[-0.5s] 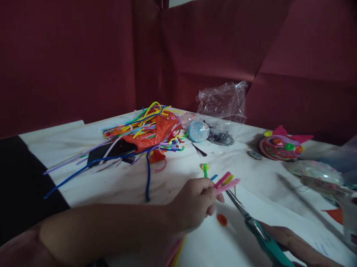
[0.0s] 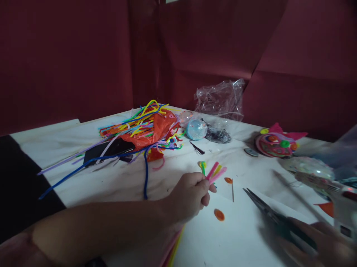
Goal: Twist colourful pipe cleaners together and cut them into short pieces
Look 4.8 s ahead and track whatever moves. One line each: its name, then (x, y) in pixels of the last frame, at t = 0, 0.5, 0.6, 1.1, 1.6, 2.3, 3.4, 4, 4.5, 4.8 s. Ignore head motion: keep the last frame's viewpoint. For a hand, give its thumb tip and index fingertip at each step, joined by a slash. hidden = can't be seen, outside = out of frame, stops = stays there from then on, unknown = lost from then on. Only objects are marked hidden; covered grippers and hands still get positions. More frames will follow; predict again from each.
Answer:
bunch of pink and yellow pipe cleaners: (209, 180) (221, 205) (224, 208) (227, 216) (232, 223) (211, 229) (191, 191) (201, 207) (201, 210) (200, 213)
short blue pipe cleaner piece: (210, 176) (210, 176) (210, 176) (210, 176) (210, 176) (210, 176) hidden (225, 173) (225, 176) (224, 178)
left hand: (208, 182)/(214, 192) (219, 205)/(225, 220) (220, 209)/(226, 222) (228, 214)/(234, 234) (230, 221)/(238, 239) (230, 212)/(233, 224) (202, 177)/(207, 180) (212, 188)/(216, 194) (215, 192)/(214, 202) (214, 194)/(217, 203)

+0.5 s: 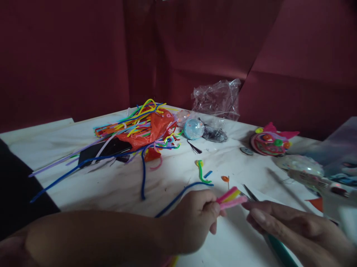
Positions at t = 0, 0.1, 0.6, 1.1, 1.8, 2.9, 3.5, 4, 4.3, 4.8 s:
bunch of pink and yellow pipe cleaners: (219, 204) (222, 207) (225, 214) (229, 221) (209, 228) (189, 191) (199, 206) (199, 209) (198, 212) (200, 214)
short blue pipe cleaner piece: (208, 174) (208, 174) (208, 174) (208, 174) (208, 174) hidden (223, 172) (223, 175) (221, 177) (223, 178)
left hand: (217, 204)/(223, 218) (218, 207)/(224, 220) (225, 213)/(231, 232) (228, 219)/(235, 237) (227, 211)/(230, 222) (200, 176)/(205, 179) (209, 187)/(214, 193) (212, 191)/(212, 201) (212, 193)/(215, 202) (210, 197)/(217, 203)
right hand: (255, 213)/(248, 216) (243, 206)/(243, 224) (243, 206)/(239, 215) (257, 202)/(252, 209) (241, 192)/(240, 197) (206, 174)/(211, 177) (222, 177)/(222, 183) (220, 180)/(221, 186) (221, 179)/(221, 182) (221, 182)/(224, 193)

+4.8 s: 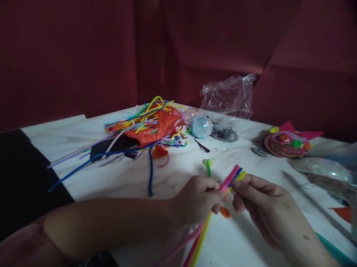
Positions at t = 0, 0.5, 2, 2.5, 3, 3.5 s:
bunch of pink and yellow pipe cleaners: (209, 213) (208, 213) (208, 208) (207, 206) (210, 208) (213, 208)
short blue pipe cleaner piece: (235, 178) (235, 179) (242, 177) (245, 176) (248, 176) (249, 177)
left hand: (220, 197)/(228, 203) (222, 196)/(228, 206) (221, 196)/(226, 205) (218, 189)/(224, 198) (222, 196)/(229, 206) (225, 198)/(228, 210)
right hand: (233, 182)/(235, 194) (232, 183)/(235, 197) (229, 177)/(228, 186) (234, 176)/(235, 191) stops

